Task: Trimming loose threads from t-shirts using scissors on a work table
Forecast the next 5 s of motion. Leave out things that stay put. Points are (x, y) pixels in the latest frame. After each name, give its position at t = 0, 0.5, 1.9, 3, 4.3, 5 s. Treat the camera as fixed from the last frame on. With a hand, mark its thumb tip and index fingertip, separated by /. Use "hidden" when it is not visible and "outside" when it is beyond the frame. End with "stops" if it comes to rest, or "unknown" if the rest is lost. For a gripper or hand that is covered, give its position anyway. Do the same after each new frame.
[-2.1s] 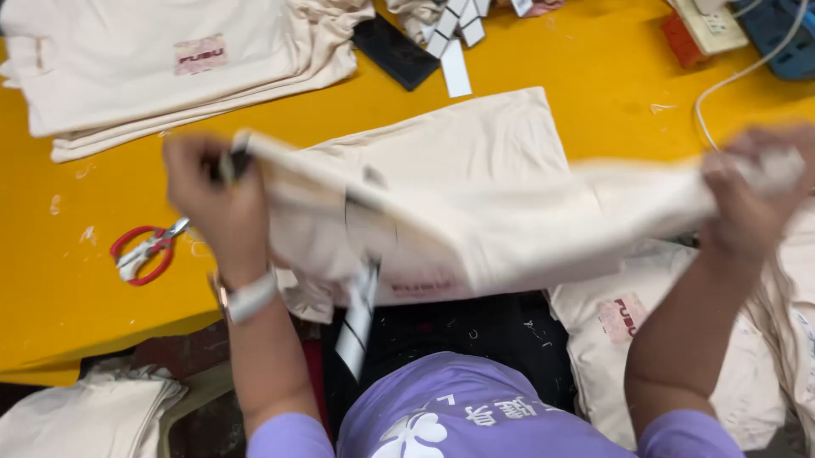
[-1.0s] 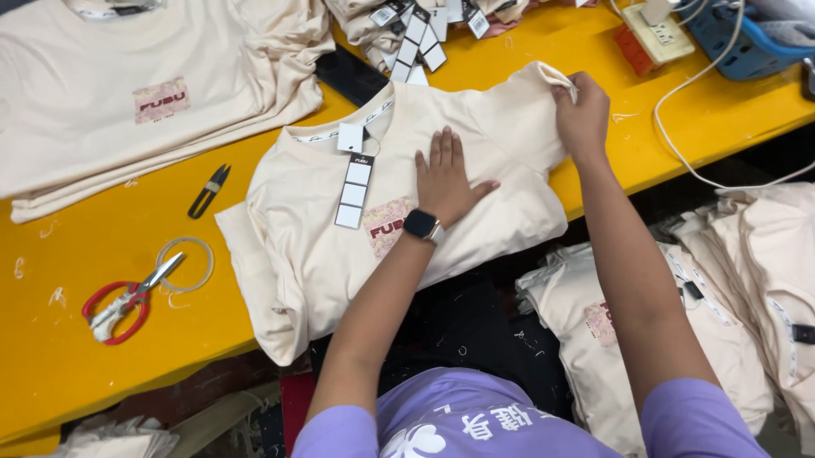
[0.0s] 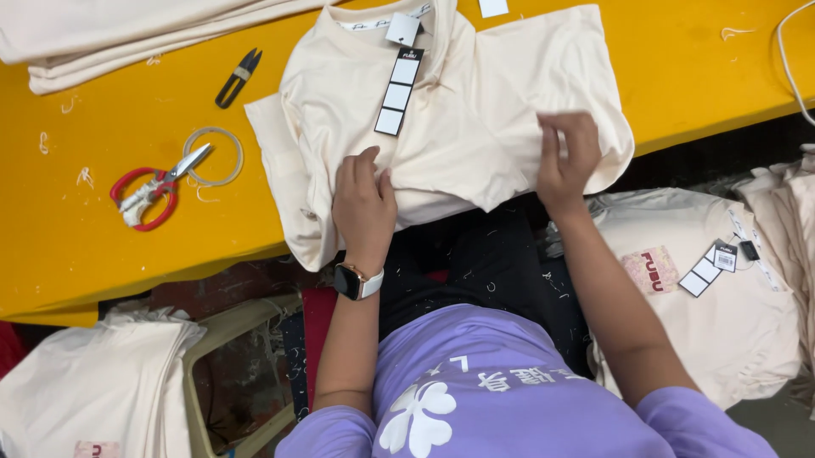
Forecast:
cream FUBU t-shirt with hang tags: (433, 127) (425, 131) (432, 123) (421, 126) (416, 123) (415, 128)
black thread snips: (238, 79) (238, 79) (234, 98) (480, 157) (497, 169) (485, 172)
left hand: (382, 170)/(377, 151) (474, 172)/(480, 171) (276, 37)/(270, 45) (488, 170)/(478, 153) (503, 174)/(494, 157) (489, 177)/(484, 170)
right hand: (548, 123)/(538, 117) (529, 185)/(542, 181) (517, 168)/(516, 171) (507, 183)/(520, 174) (526, 162)/(525, 167) (524, 165)/(522, 170)

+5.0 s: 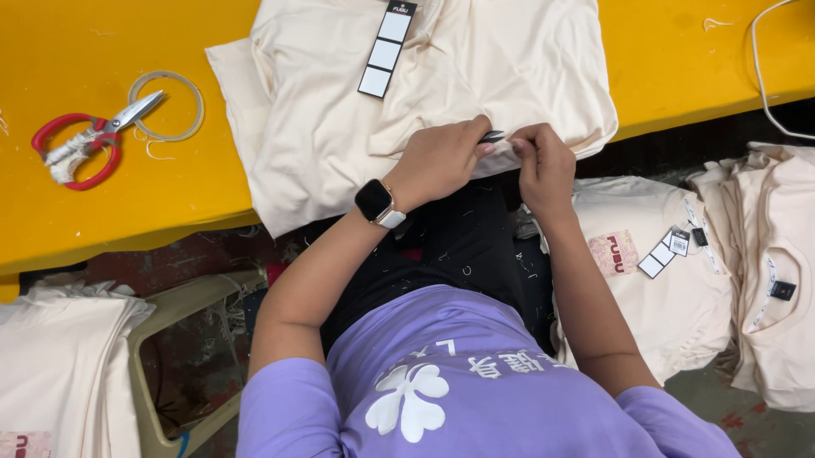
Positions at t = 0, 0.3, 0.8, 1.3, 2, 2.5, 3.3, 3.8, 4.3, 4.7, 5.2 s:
left hand: (489, 144)/(481, 137) (491, 144)/(483, 135) (499, 145)/(491, 135) (496, 141)/(492, 131) (479, 153)/(481, 128) (480, 159)/(482, 131) (492, 147)/(491, 140) (479, 155)/(480, 129) stops
right hand: (520, 135)/(518, 141) (511, 141)/(514, 145) (516, 134)/(517, 138) (528, 129)/(523, 137) (532, 127)/(525, 136) (512, 138)/(512, 140) (519, 134)/(517, 140) (549, 124)/(535, 145) (494, 150)/(500, 149) (495, 153)/(499, 145) (500, 153)/(496, 150)

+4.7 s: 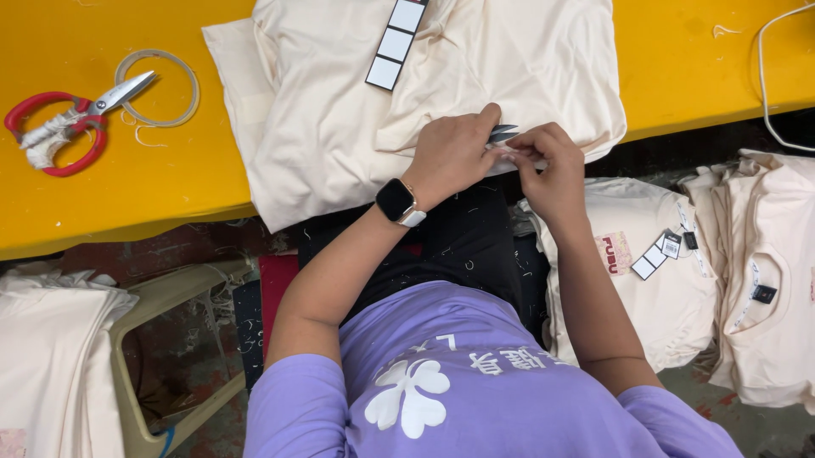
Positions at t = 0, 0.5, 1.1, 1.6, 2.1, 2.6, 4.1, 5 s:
left hand: (495, 154)/(493, 128) (494, 157)/(492, 128) (493, 159)/(491, 128) (490, 161)/(491, 128) (493, 152)/(492, 137) (498, 152)/(503, 142) (501, 140)/(492, 133) (499, 146)/(492, 135)
right hand: (506, 153)/(511, 146) (512, 154)/(509, 151) (523, 154)/(523, 148) (529, 143)/(525, 148) (522, 143)/(520, 148) (524, 138)/(523, 144) (538, 141)/(529, 152) (527, 152)/(528, 152)

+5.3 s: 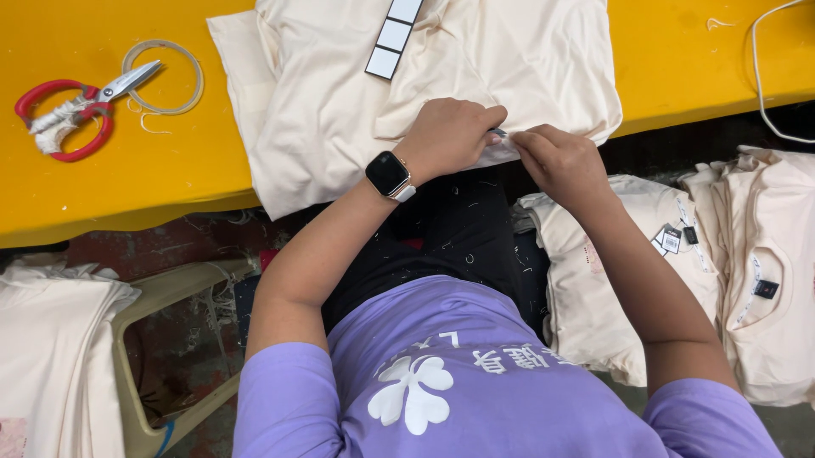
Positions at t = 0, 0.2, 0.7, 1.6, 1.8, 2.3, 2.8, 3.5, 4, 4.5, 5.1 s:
cream FUBU t-shirt with hang tags: (415, 71) (415, 70) (416, 69) (418, 70) (419, 71) (429, 70) (438, 77) (434, 88) (431, 78) stops
black thread snips: (498, 132) (499, 133) (497, 128) (493, 119) (489, 122) (345, 118) (193, 113) stops
left hand: (495, 139)/(490, 129) (500, 141)/(494, 131) (502, 142)/(501, 132) (498, 122)/(485, 120) (495, 128)/(487, 121) (355, 41)/(350, 33) (287, 92)/(276, 69) (424, 153)/(427, 143) (394, 143)/(393, 102) (386, 147)/(385, 108) (383, 155)/(384, 117)
right hand: (523, 143)/(516, 138) (517, 142)/(515, 139) (517, 140)/(516, 138) (516, 140)/(513, 136) (520, 139)/(517, 134) (509, 141)/(523, 123) (451, 132)/(465, 120) (575, 167)/(548, 145) (594, 150)/(582, 131) (600, 167)/(587, 151) (606, 189)/(588, 164)

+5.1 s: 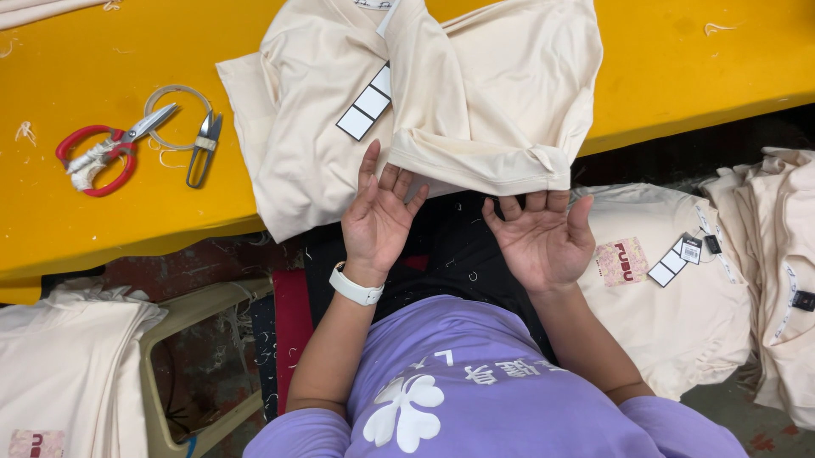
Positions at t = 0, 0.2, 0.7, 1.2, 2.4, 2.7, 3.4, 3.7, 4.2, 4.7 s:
cream FUBU t-shirt with hang tags: (410, 108) (410, 109) (413, 107) (484, 87) (450, 93) (439, 88) (461, 100) (454, 100) (445, 104) (447, 103)
left hand: (373, 180)/(374, 144) (373, 181)/(374, 146) (388, 185)/(371, 150) (297, 170)/(296, 138) (261, 40)/(238, 50) (163, 17)/(146, 18) (370, 28)/(379, 34) (369, 32)/(378, 39) (347, 187)/(356, 167) (317, 192)/(310, 164)
right hand: (589, 205)/(566, 181) (589, 209)/(562, 181) (537, 200)/(544, 161) (726, 95)/(724, 61) (303, 94)/(310, 23) (294, 105)/(323, 4) (411, 165)/(402, 163) (432, 175)/(434, 175) (450, 142)/(457, 135) (510, 149)/(491, 137)

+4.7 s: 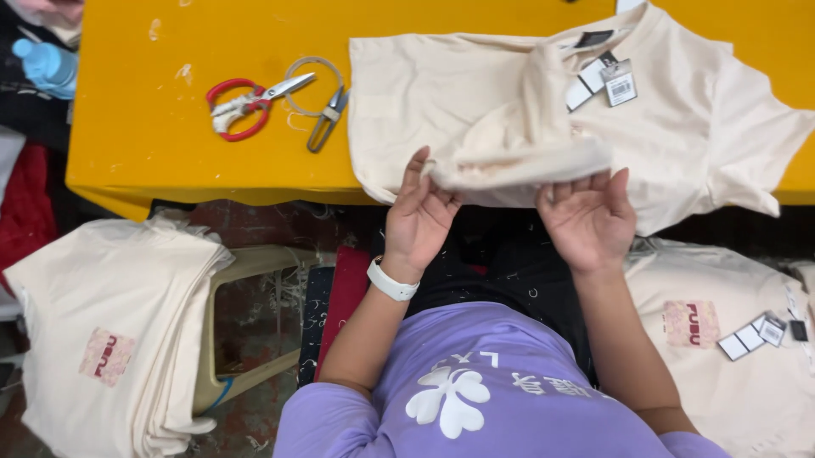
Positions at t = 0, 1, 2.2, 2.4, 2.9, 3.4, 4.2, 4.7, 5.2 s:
cream FUBU t-shirt with hang tags: (573, 121) (570, 126) (585, 143) (607, 129) (583, 121) (588, 123) stops
black thread snips: (327, 120) (327, 120) (327, 120) (327, 120) (327, 120) (333, 111) (489, 182) (474, 180) (498, 184)
left hand: (425, 178)/(424, 151) (435, 201)/(427, 158) (506, 283)/(537, 259) (544, 211)/(575, 177) (420, 178)/(436, 152) (340, 126)/(320, 119) (477, 182)/(506, 162) (484, 188)/(479, 167) (507, 192)/(504, 163)
right hand: (619, 178)/(604, 163) (637, 186)/(591, 155) (629, 182)/(572, 155) (701, 50)/(735, 18) (625, 181)/(660, 152) (505, 187)/(540, 138) (510, 198)/(535, 152) (518, 193)/(541, 146) (517, 200)/(542, 156)

